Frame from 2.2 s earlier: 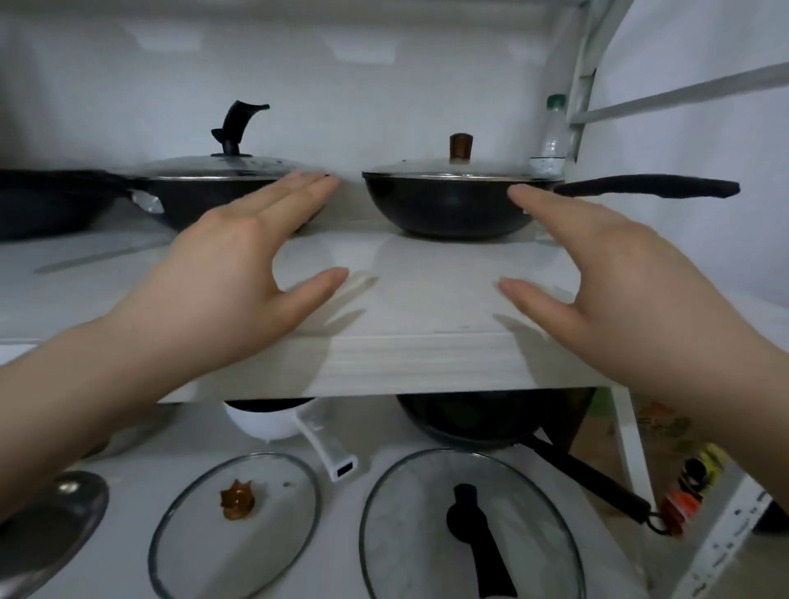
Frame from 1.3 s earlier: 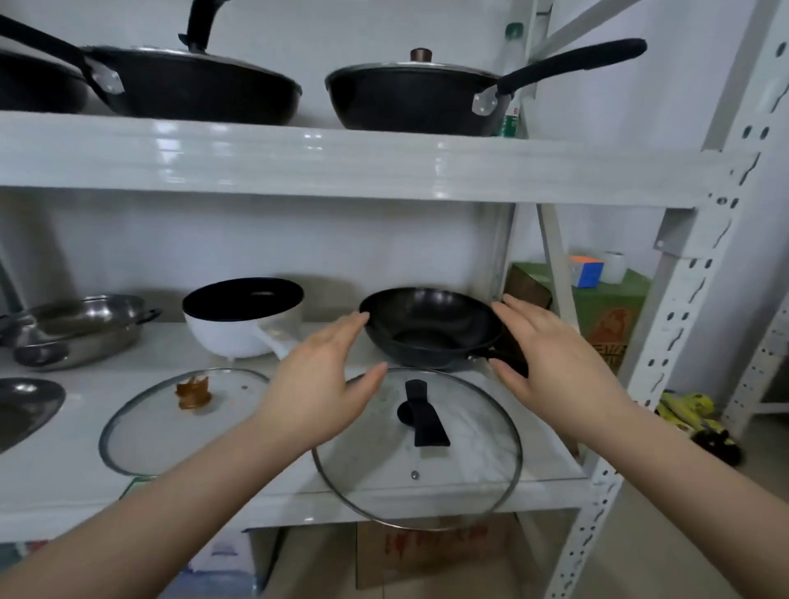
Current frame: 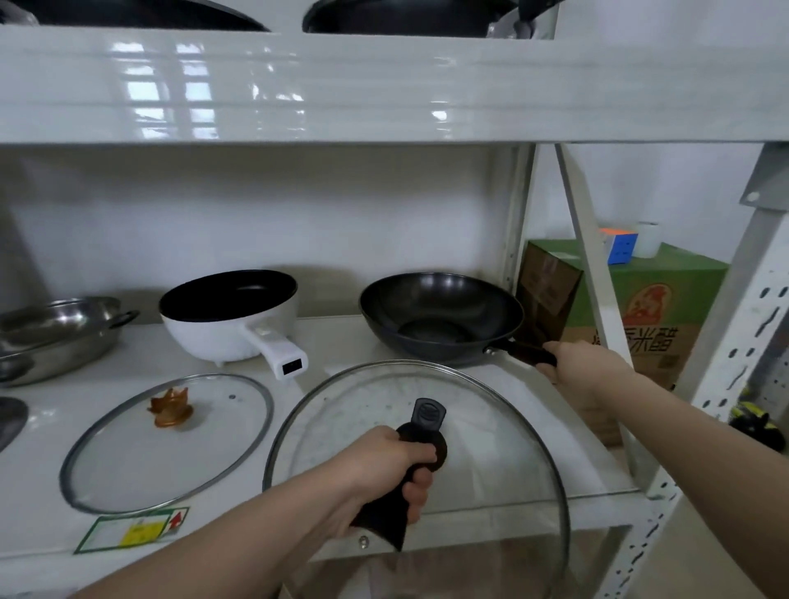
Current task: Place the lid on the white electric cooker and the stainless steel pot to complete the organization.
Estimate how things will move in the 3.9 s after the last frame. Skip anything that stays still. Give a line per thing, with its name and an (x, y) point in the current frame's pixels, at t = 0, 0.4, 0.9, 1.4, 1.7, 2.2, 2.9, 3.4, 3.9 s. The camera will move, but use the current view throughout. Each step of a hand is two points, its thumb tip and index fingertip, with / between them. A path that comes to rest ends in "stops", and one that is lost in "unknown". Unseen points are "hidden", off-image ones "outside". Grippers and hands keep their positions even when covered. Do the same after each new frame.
large glass lid with black handle: (417, 482) (443, 453) (440, 292) (442, 292) (444, 305) stops
left hand: (437, 454)/(431, 461) (422, 429)/(428, 443) (440, 258)/(446, 265) (444, 259)/(452, 265) (443, 273)/(449, 274) (445, 276)/(439, 279) (446, 264)/(436, 279) (343, 282)/(343, 250) (186, 415)/(179, 349)
right hand: (539, 361)/(547, 353) (539, 369)/(545, 363) (535, 357)/(539, 344) (534, 357)/(535, 343) (535, 358)/(535, 346) (534, 357)/(535, 342) (534, 356)/(537, 346) (461, 329)/(466, 281) (300, 400)/(301, 332)

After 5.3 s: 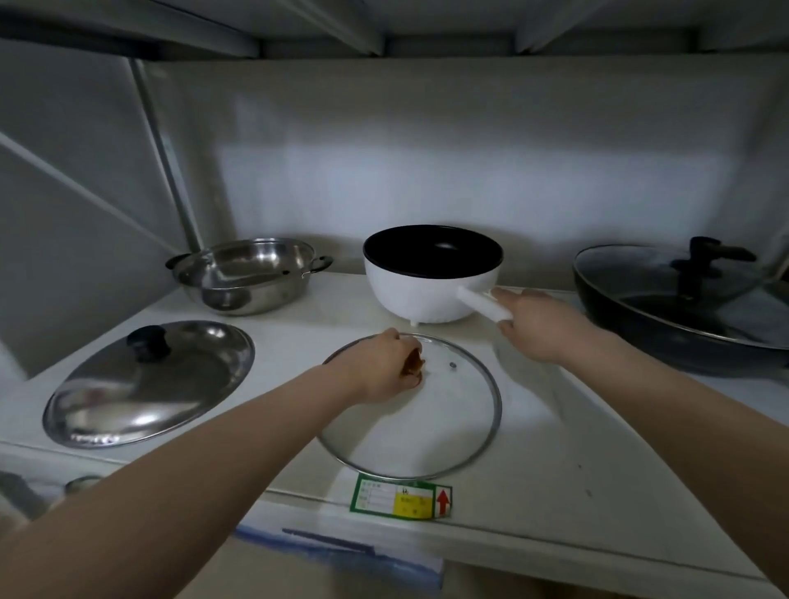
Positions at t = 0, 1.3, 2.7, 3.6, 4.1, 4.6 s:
glass lid with gold crown knob: (411, 401) (434, 234) (436, 249) stops
left hand: (420, 377)/(416, 356) (442, 209)/(440, 199) (422, 189)/(414, 157) (246, 378)/(229, 269) (94, 384)/(92, 310) (122, 330)/(136, 283)
right hand: (502, 320)/(491, 285) (502, 312)/(488, 281) (494, 307)/(498, 266) (408, 357)/(395, 266) (306, 351)/(310, 288) (214, 299)/(231, 244)

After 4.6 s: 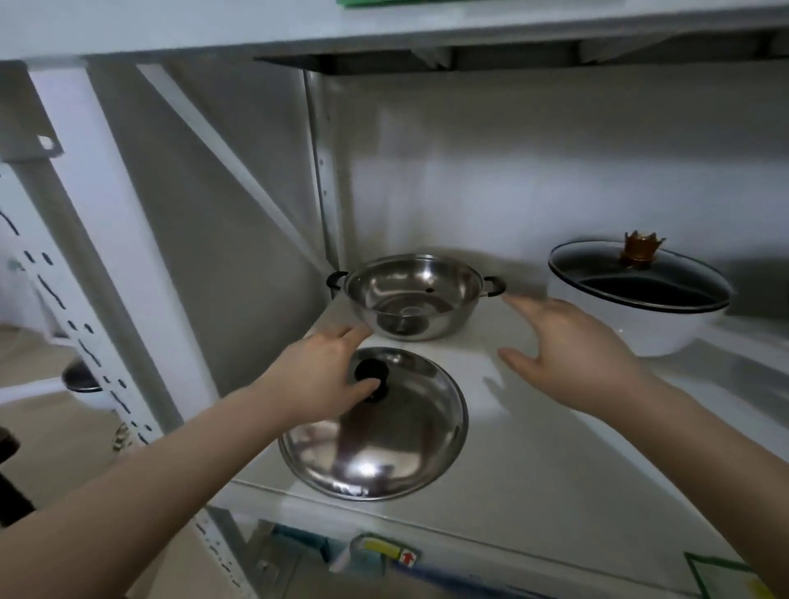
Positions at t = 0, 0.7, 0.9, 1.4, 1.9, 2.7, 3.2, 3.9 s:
stainless steel lid with black knob: (374, 421) (375, 425) (377, 428) (378, 421) (396, 267) (417, 286) stops
left hand: (382, 373)/(376, 317) (391, 381)/(401, 349) (392, 376)/(402, 344) (389, 369)/(402, 338) (393, 223)/(399, 210) (416, 252)/(417, 241) stops
right hand: (495, 343)/(499, 280) (508, 305)/(527, 292) (508, 282)/(506, 303) (488, 302)/(478, 290) (484, 298)/(481, 292) (489, 304)/(477, 293) (490, 303)/(482, 287) (491, 302)/(480, 286)

